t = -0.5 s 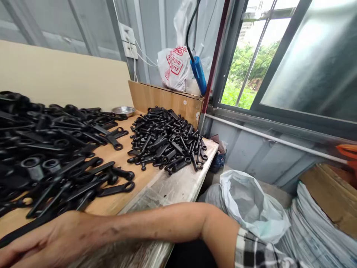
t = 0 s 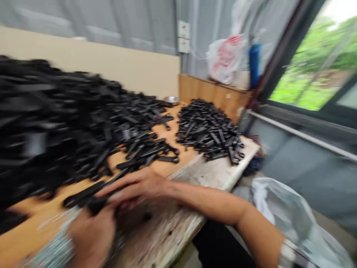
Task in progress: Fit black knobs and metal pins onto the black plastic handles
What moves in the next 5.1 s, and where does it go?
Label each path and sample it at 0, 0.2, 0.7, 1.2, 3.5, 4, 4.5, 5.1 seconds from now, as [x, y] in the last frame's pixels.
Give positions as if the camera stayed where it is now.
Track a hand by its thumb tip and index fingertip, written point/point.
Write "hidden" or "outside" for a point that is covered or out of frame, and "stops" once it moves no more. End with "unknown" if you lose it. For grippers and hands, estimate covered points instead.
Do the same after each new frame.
black plastic handle: [98, 203] [99, 204] [100, 203] [104, 201] hidden hidden hidden [119, 200]
left hand: [124, 189]/[122, 188] [106, 204]/[114, 193] [105, 205]/[112, 192] [105, 203]/[107, 188] unknown
right hand: [109, 207]/[95, 203] [108, 197]/[97, 197] [107, 200]/[99, 201] [106, 197]/[108, 200] [171, 180]/[165, 177] [169, 166]/[170, 161] [171, 158]/[168, 160] [105, 213]/[109, 214]

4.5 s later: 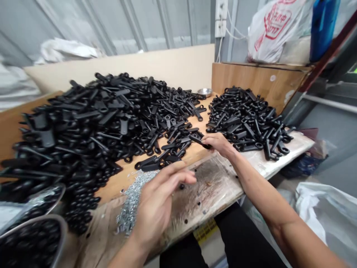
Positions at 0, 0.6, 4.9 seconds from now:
left hand: [180, 173]/[183, 167] [173, 169]/[177, 171] unknown
right hand: [203, 143]/[201, 144] [162, 170]/[163, 172] unknown

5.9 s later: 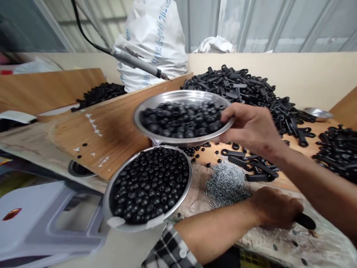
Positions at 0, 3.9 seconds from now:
black plastic handle: [303, 220] [227, 151]
wide steel bowl: [183, 118] outside
left hand: [300, 220]/[298, 214] [232, 154]/[229, 154]

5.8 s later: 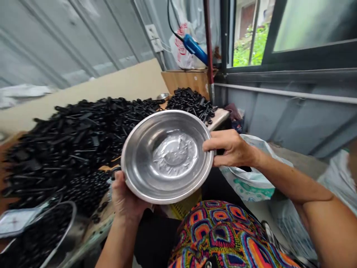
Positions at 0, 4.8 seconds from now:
right hand: [205, 163]/[203, 154] [130, 127]/[130, 128]

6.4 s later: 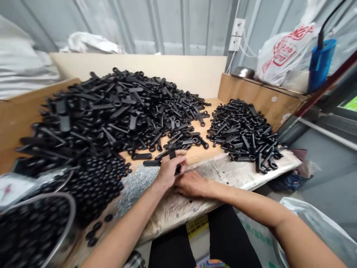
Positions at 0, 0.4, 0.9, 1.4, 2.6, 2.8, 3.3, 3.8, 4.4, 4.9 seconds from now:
black plastic handle: [175, 161] [168, 165] [167, 162] [168, 164] [174, 164] [174, 163] [174, 161] [176, 163] [196, 175] [192, 178]
small black cap: hidden hidden [183, 153] [180, 160] [177, 160] [177, 160] [178, 159] hidden hidden [207, 173]
left hand: [186, 157]/[187, 155] [179, 160]/[180, 161] [175, 158]/[178, 161] [178, 161]/[182, 158] [179, 164]/[180, 161] [178, 163]/[177, 159] [177, 163]/[175, 155] [179, 165]/[178, 158] [194, 177]/[194, 166] [186, 183]/[191, 180]
right hand: [177, 191]/[176, 187] [186, 154]/[184, 152] [182, 157]/[180, 154] [180, 166]/[172, 158] [179, 161]/[176, 160] [179, 161]/[176, 160] [180, 160]/[178, 158] [180, 160]/[176, 160] [222, 153]/[220, 150] [209, 176]/[206, 171]

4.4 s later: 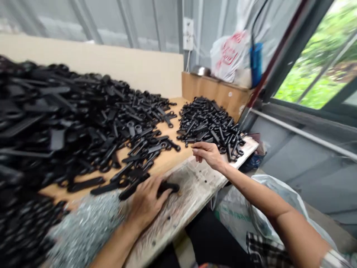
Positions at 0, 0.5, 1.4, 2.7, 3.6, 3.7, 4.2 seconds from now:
black plastic handle: [168, 188] [164, 194] [114, 179] [125, 180] [148, 193] [151, 194] [164, 201]
small black cap: hidden [180, 183] [123, 175] hidden hidden hidden hidden
left hand: [166, 192]/[164, 178] [158, 203]/[164, 196] [124, 182]/[125, 184] [126, 185]/[123, 171] [179, 205]/[183, 198] [176, 203]/[179, 198] [165, 193]/[172, 182]
right hand: [191, 155]/[189, 152] [182, 185]/[178, 181] [126, 178]/[122, 175] [128, 175]/[130, 181] [156, 197]/[150, 181] [168, 186]/[163, 173] [171, 222]/[168, 214]

